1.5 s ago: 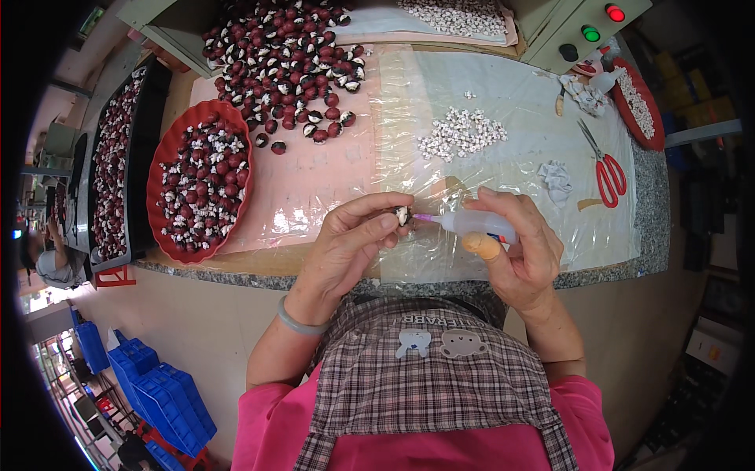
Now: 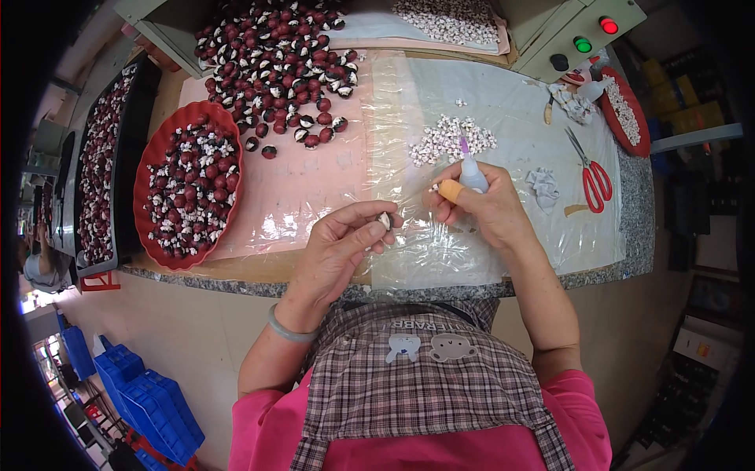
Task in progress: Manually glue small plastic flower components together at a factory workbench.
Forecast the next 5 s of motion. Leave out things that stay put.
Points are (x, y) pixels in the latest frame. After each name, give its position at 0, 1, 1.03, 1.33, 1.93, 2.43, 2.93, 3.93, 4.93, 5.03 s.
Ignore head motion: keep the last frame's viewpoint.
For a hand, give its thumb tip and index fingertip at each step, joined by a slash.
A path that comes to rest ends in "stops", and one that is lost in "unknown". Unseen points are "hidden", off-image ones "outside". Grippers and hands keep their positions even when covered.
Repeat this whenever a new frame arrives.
glue bottle with purple nozzle: (472, 174) (457, 219) (455, 219) (450, 232) (449, 236) (462, 230) (473, 226) (470, 216) (478, 232) (477, 232)
red, black and white flower bud: (385, 220) (405, 225) (404, 225) (403, 226) (398, 227) hidden hidden hidden hidden hidden
red, black and white flower bud: (269, 152) (269, 152) (269, 152) (269, 152) (269, 152) (269, 152) (297, 167) (368, 206) (393, 225) (395, 225)
small white flower piece: (434, 187) (417, 219) (416, 219) (413, 225) (408, 227) hidden hidden hidden hidden hidden
left hand: (380, 225)/(390, 203) (407, 235)/(411, 212) (407, 235)/(410, 212) (404, 240)/(406, 213) (391, 233)/(400, 211) (255, 163)/(263, 141) (258, 158)/(271, 137) (370, 216)/(380, 192) (385, 226)/(396, 209) (387, 227)/(397, 210)
right hand: (442, 184)/(437, 185) (428, 222)/(422, 217) (427, 223)/(421, 219) (423, 231)/(421, 222) (416, 233)/(414, 217) (431, 233)/(429, 216) (441, 230)/(439, 215) (463, 222)/(460, 197) (471, 238)/(489, 188) (466, 238)/(485, 191)

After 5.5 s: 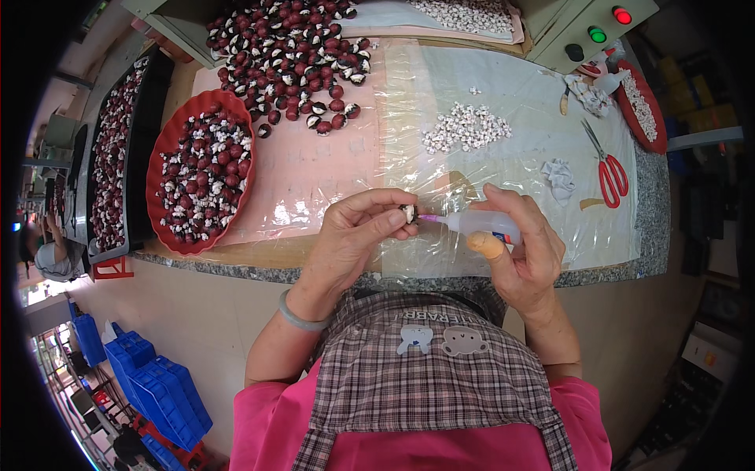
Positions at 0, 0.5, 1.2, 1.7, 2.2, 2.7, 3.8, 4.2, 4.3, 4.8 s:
glue bottle with purple nozzle: (483, 225) (516, 179) (486, 169) (479, 168) (475, 206) (468, 217) (477, 220) (480, 213) (482, 210) (497, 206)
red, black and white flower bud: (408, 213) (393, 206) (397, 206) (396, 206) (404, 207) (414, 219) hidden hidden hidden hidden
red, black and white flower bud: (337, 120) (337, 120) (337, 120) (337, 120) (337, 120) (337, 120) (324, 126) (362, 139) (377, 166) (399, 205)
small white flower piece: hidden hidden hidden hidden (431, 207) (423, 221) hidden hidden hidden hidden
left hand: (399, 213)/(411, 197) (386, 210)/(396, 191) (391, 211)/(398, 191) (392, 211)/(399, 192) (400, 211)/(412, 192) (412, 225)/(426, 206) (333, 136)/(334, 120) (358, 145)/(363, 126) (368, 167)/(381, 147) (390, 210)/(401, 188)
right hand: (469, 231)/(490, 186) (505, 194)/(515, 154) (482, 169)/(476, 152) (473, 174)/(476, 159) (442, 211)/(439, 203) (435, 226)/(434, 215) (439, 227)/(447, 206) (459, 221)/(465, 193) (469, 218)/(470, 193) (475, 220)/(499, 179)

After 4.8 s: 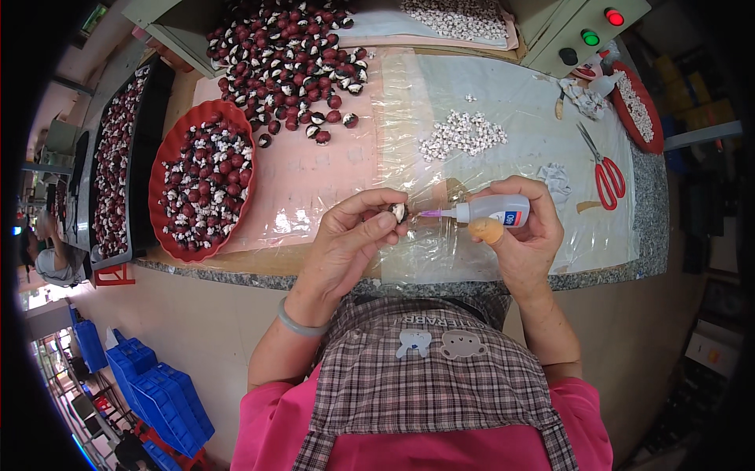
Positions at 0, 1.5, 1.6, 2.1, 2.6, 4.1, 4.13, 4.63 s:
glue bottle with purple nozzle: (493, 211) (505, 195) (507, 184) (500, 155) (473, 160) (466, 221) (465, 221) (459, 233)
red, black and white flower bud: (398, 212) (392, 210) (390, 209) (391, 209) (393, 209) (409, 219) stops
left hand: (389, 217)/(400, 195) (383, 212)/(395, 193) (381, 211)/(393, 193) (383, 211)/(394, 193) (387, 212)/(399, 196) (410, 227)/(421, 205) (411, 229)/(421, 206) (412, 234)/(422, 210)
right hand: (472, 225)/(494, 184) (492, 208)/(507, 179) (492, 195)/(499, 172) (468, 164)/(475, 159) (458, 166)/(459, 148) (432, 228)/(433, 213) (431, 227)/(433, 213) (426, 233)/(435, 223)

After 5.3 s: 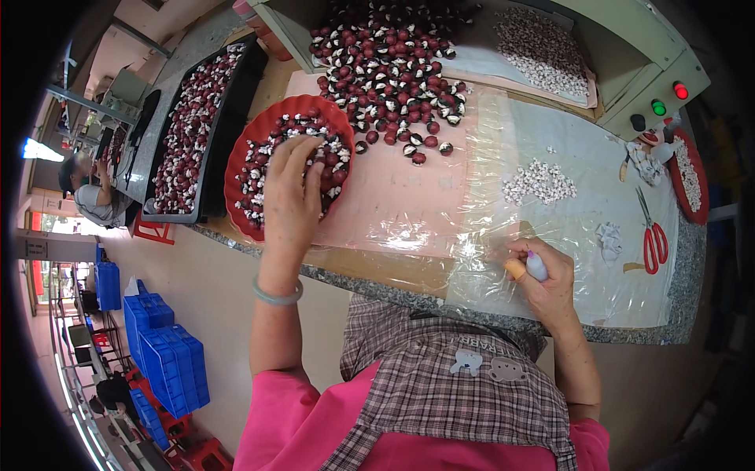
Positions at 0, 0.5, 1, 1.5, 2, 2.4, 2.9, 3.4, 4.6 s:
glue bottle with purple nozzle: (536, 266) (543, 275) (547, 258) (558, 254) (549, 260) (546, 264) (570, 235) (537, 208) (537, 258)
red, black and white flower bud: (419, 158) (436, 181) (454, 206) (476, 239) (479, 244) (480, 245) (468, 238) (469, 235) (485, 251)
left hand: (316, 162)/(321, 140) (421, 166)/(429, 154) (450, 211)/(459, 196) (467, 239)/(479, 224) (470, 244)/(484, 229) (472, 244)/(485, 230) (459, 237)/(470, 224) (460, 236)/(472, 222) (483, 258)/(492, 238)
right hand: (508, 265)/(513, 246) (512, 273)/(518, 256) (539, 264)/(544, 244) (554, 261)/(571, 220) (537, 269)/(558, 230) (531, 272)/(554, 235) (560, 243)/(571, 220) (526, 211)/(535, 200) (505, 256)/(509, 250)

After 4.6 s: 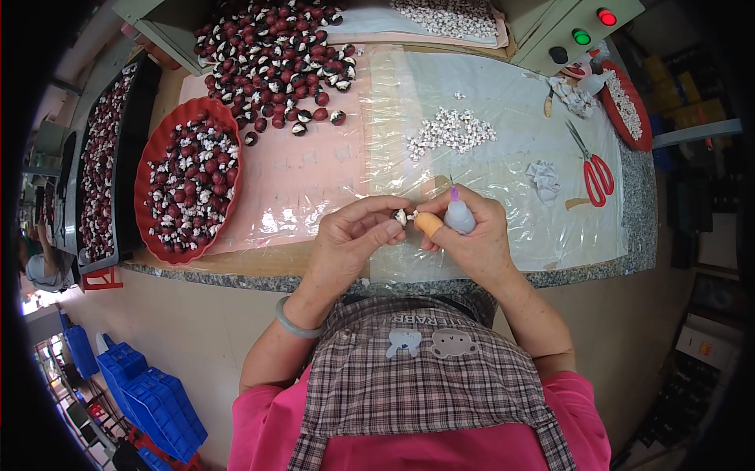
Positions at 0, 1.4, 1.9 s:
glue bottle with purple nozzle: (459, 214) (469, 215) (483, 204)
red, black and white flower bud: (337, 118) (342, 117) (391, 201)
left hand: (398, 226)/(404, 202) (342, 125)/(344, 109) (378, 200)/(393, 183)
right hand: (422, 219)/(424, 211) (436, 220)/(441, 199) (461, 214)/(475, 181)

